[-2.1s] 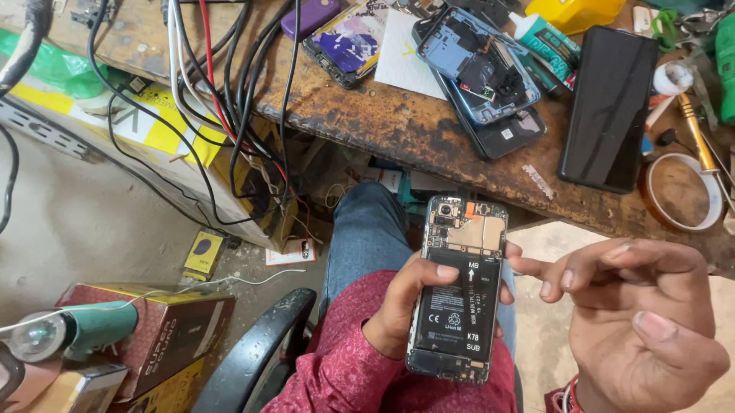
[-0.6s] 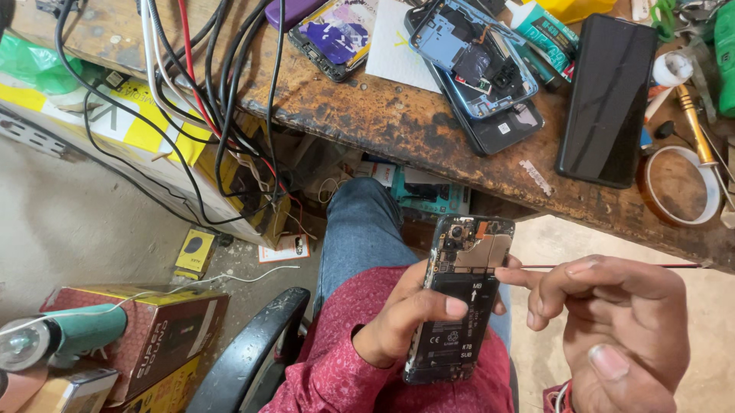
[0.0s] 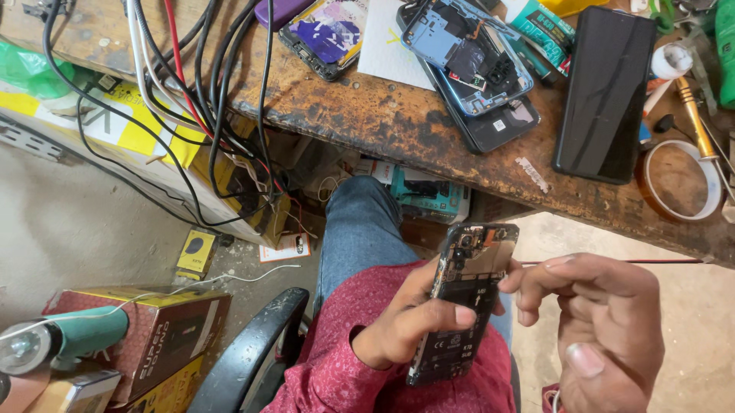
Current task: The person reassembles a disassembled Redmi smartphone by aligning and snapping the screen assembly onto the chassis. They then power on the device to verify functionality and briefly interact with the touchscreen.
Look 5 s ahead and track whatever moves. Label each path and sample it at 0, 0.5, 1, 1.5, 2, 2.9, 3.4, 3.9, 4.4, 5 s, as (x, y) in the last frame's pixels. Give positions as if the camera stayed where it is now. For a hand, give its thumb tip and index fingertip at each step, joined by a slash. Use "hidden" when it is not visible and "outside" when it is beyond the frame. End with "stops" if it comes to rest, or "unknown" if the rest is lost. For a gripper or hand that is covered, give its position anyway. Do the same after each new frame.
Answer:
Redmi smartphone with exposed back: (462, 303) (474, 296) (471, 301) (468, 305) (468, 302) (442, 278) (409, 298) (402, 127) (356, 105) (351, 131)
left hand: (456, 318)/(497, 253) (476, 303)/(513, 249) (469, 313)/(509, 255) (463, 319)/(495, 240) (460, 319)/(487, 242) (379, 256)/(466, 222) (372, 296)/(390, 273) (365, 105)/(373, 107) (342, 71)/(349, 69) (348, 103)/(367, 90)
right hand: (566, 340)/(570, 267) (564, 338)/(589, 271) (589, 304)/(617, 262) (508, 281)/(520, 226) (507, 278)/(535, 240) (487, 302)/(512, 238) (437, 332)/(450, 308) (439, 203)/(463, 161) (445, 144)/(425, 143) (413, 151)/(405, 152)

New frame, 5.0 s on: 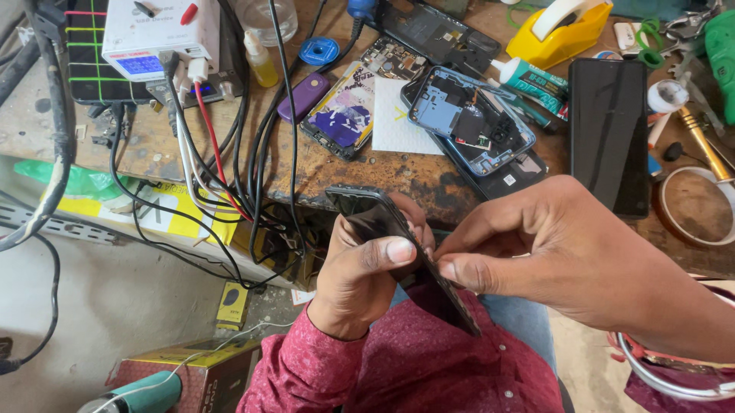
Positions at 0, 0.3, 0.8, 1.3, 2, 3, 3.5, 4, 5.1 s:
Redmi smartphone with exposed back: (404, 259) (409, 263) (406, 248) (382, 282) (430, 322) (419, 341) (425, 348) (414, 332) (434, 348)
left hand: (405, 249)/(413, 224) (412, 254)/(419, 227) (410, 229)/(405, 217) (321, 221)/(431, 198) (392, 261)/(503, 232) (399, 274)/(490, 235) (416, 291)/(493, 252) (385, 287)/(460, 214) (389, 361)/(424, 290)
right hand: (458, 270)/(449, 265) (462, 272)/(453, 269) (465, 251)/(451, 249) (616, 294)/(542, 278) (581, 343)/(551, 305) (576, 388)/(559, 355) (567, 396)/(550, 356) (533, 330)/(525, 287) outside/(449, 294)

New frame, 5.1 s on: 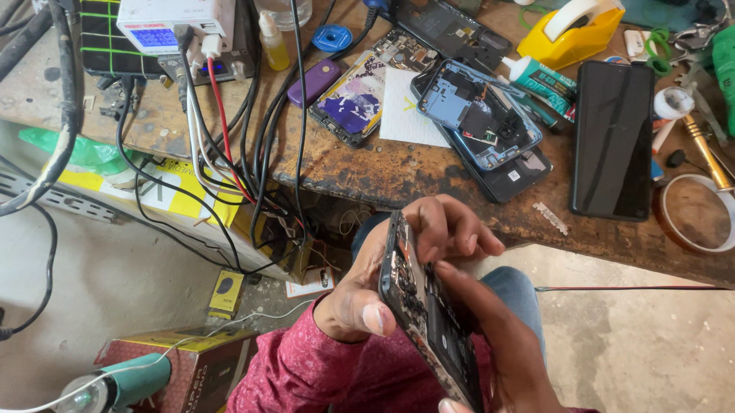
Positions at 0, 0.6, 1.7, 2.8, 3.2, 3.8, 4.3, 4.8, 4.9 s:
Redmi smartphone with exposed back: (430, 315) (425, 305) (455, 288) (457, 287) (457, 287) (457, 290) (456, 289) (453, 292) (450, 293)
left hand: (385, 313)/(424, 258) (383, 295)/(421, 251) (464, 236)/(459, 233) (464, 236)/(456, 228) (468, 231)/(456, 226) (473, 236)/(455, 229) (471, 233)/(469, 220) (457, 232)/(453, 226) (451, 234)/(453, 229)
right hand: (442, 386)/(447, 271) (439, 381)/(442, 266) (488, 336)/(438, 282) (502, 338)/(444, 279) (500, 336)/(443, 274) (501, 341)/(442, 279) (490, 336)/(441, 279) (492, 354)/(448, 261) (489, 355)/(446, 260)

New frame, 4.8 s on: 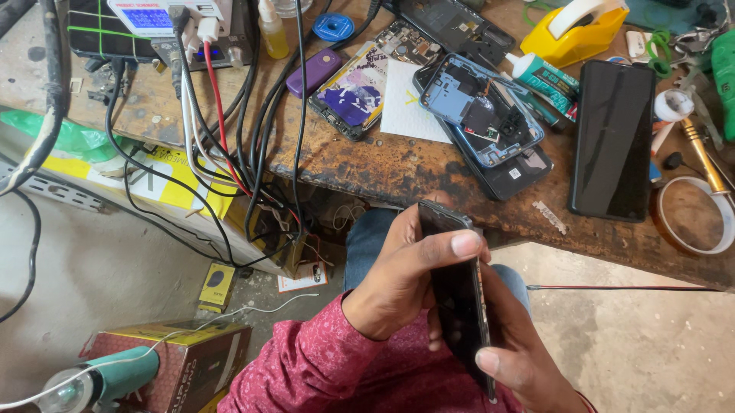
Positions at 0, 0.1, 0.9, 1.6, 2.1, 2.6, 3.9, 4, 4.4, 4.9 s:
Redmi smartphone with exposed back: (457, 295) (455, 296) (441, 298) (364, 317) (407, 284) (428, 295) (424, 312) (426, 316) (427, 318) (427, 311)
left hand: (465, 236)/(459, 228) (459, 237)/(458, 232) (442, 240)/(441, 233) (312, 260)/(354, 229) (430, 245)/(403, 224) (451, 286)/(456, 252) (443, 306)/(448, 272) (451, 312)/(455, 282) (456, 321)/(462, 291) (459, 314)/(464, 280)
right hand: (496, 357)/(450, 262) (493, 359)/(448, 261) (483, 357)/(448, 261) (462, 375)/(430, 289) (435, 363)/(443, 301) (458, 352)/(452, 328) (492, 351)/(475, 328) (492, 351)/(477, 329) (487, 355)/(475, 340) (484, 351)/(476, 336)

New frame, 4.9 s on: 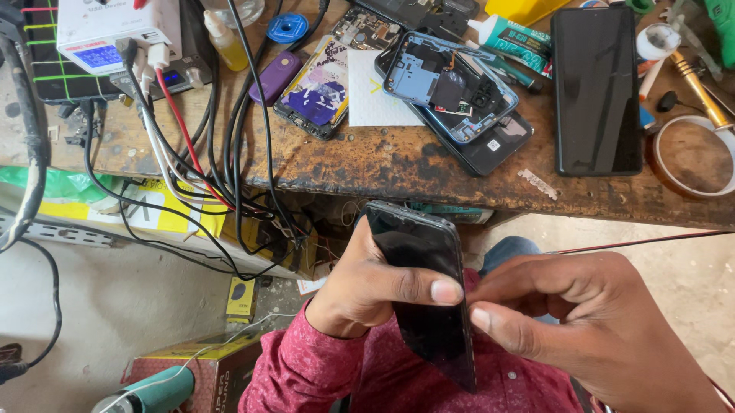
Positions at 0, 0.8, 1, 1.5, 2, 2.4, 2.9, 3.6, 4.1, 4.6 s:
Redmi smartphone with exposed back: (423, 293) (426, 287) (424, 285) (424, 284) (425, 282) (425, 282) (423, 281) (425, 272) stops
left hand: (450, 291)/(453, 256) (453, 277)/(452, 262) (452, 276)/(449, 261) (450, 274)/(446, 258) (451, 271)/(448, 255) (452, 271)/(449, 257) (450, 270)/(450, 250) (447, 254)/(448, 236) stops
right hand: (488, 324)/(479, 311) (488, 304)/(482, 301) (487, 303)/(481, 300) (485, 301)/(479, 298) (483, 299)/(479, 298) (485, 298)/(479, 293) (485, 295)/(476, 291) (488, 278)/(475, 272) stops

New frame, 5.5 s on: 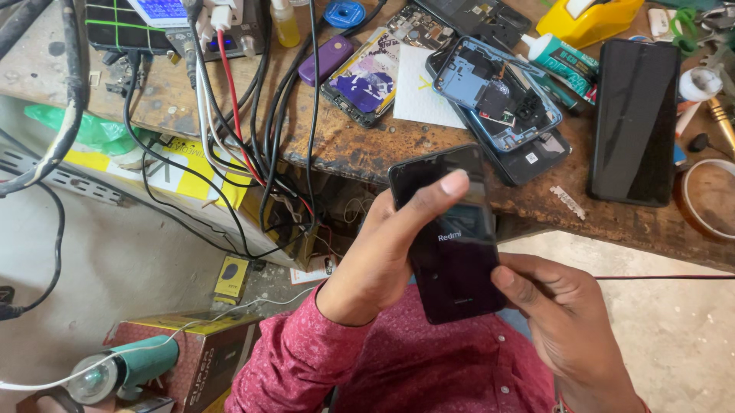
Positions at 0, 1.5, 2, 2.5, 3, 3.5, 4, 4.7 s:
Redmi smartphone with exposed back: (449, 235) (420, 217) (424, 220) (411, 217) (455, 171) (470, 179) (473, 183) (478, 177)
left hand: (449, 183)/(468, 184) (396, 226)/(477, 138) (410, 247)/(488, 144) (365, 219)/(468, 142) (436, 193)/(411, 145) (456, 210)/(422, 146) (460, 215)/(425, 147) (393, 169)/(440, 131)
right hand: (504, 277)/(490, 260) (505, 319)/(487, 288) (495, 320)/(477, 300) (479, 310)/(461, 284) (468, 294)/(483, 255) (482, 287)/(487, 255) (525, 280)/(510, 251) (540, 272)/(536, 246)

